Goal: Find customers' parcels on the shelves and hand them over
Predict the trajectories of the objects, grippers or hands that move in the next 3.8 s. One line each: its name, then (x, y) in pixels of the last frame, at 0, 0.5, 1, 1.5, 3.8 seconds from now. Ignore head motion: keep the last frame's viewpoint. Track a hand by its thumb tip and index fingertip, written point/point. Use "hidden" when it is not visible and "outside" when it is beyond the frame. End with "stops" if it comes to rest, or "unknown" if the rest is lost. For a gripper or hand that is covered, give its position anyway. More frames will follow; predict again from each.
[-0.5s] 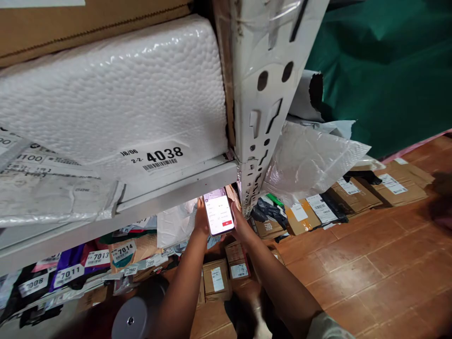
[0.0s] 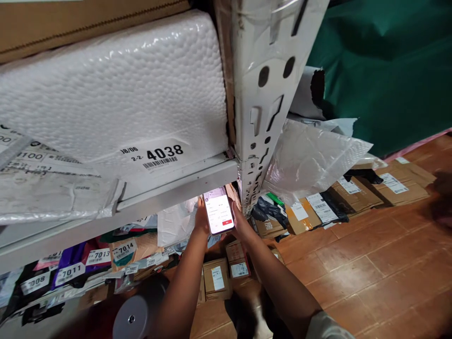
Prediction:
smartphone: (218, 210) (221, 217) outside outside (228, 283)
right hand: (232, 200)/(218, 197) (227, 246)/(225, 212) outside outside (234, 285)/(228, 276)

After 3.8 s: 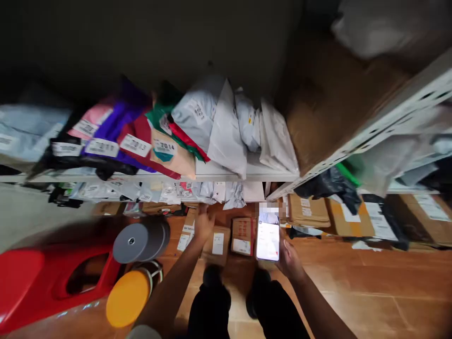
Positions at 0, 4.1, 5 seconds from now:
smartphone: (268, 233) (219, 205) (229, 209)
right hand: (279, 236)/(268, 227) (220, 214)/(221, 200) (228, 220)/(233, 203)

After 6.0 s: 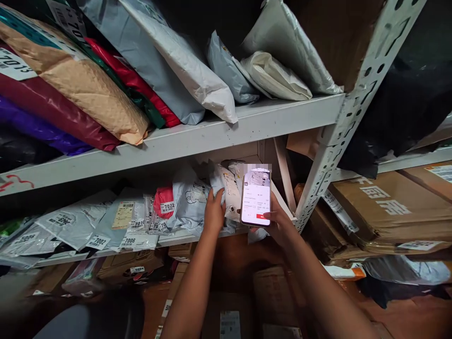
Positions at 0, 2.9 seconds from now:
smartphone: (256, 196) (251, 213)
white mailer with shipping label: (226, 189) (212, 199)
left hand: (222, 202)/(222, 189) (233, 215)/(229, 215)
right hand: (262, 216)/(260, 186) (263, 231)/(250, 202)

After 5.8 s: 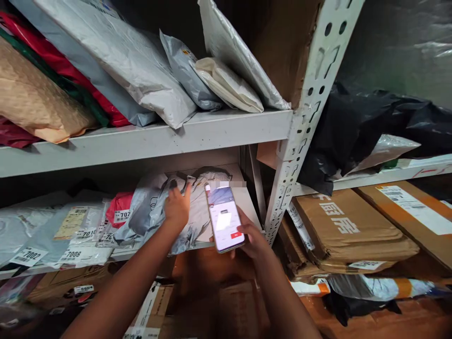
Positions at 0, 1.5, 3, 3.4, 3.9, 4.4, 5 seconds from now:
smartphone: (225, 218) (220, 215) (230, 227) (212, 306) (211, 315) (205, 323) (204, 326)
crumpled blue-gray mailer: (201, 202) (206, 203) (210, 201) (222, 215) stops
right hand: (235, 230)/(225, 205) (230, 213)/(220, 203) (241, 234)/(233, 221) (213, 320)/(217, 292) (206, 316)/(213, 300) (213, 335)/(208, 311) (209, 335)/(207, 311)

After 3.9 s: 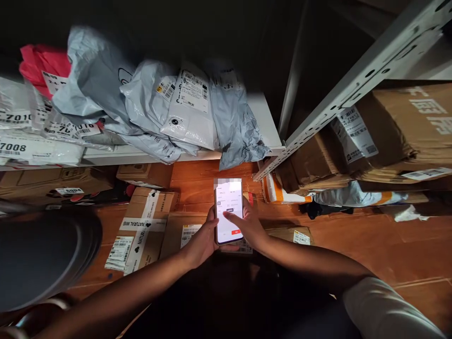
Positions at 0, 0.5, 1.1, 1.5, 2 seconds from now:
smartphone: (229, 212) (223, 218) (224, 219) (225, 223) (325, 244)
left hand: (220, 217)/(226, 206) (221, 230)/(220, 208) (219, 249)/(216, 206) (215, 250)/(220, 211) (263, 274)/(274, 262)
right hand: (224, 213)/(229, 201) (235, 226)/(227, 208) (231, 226)/(226, 209) (229, 238)/(226, 212) (359, 244)/(321, 229)

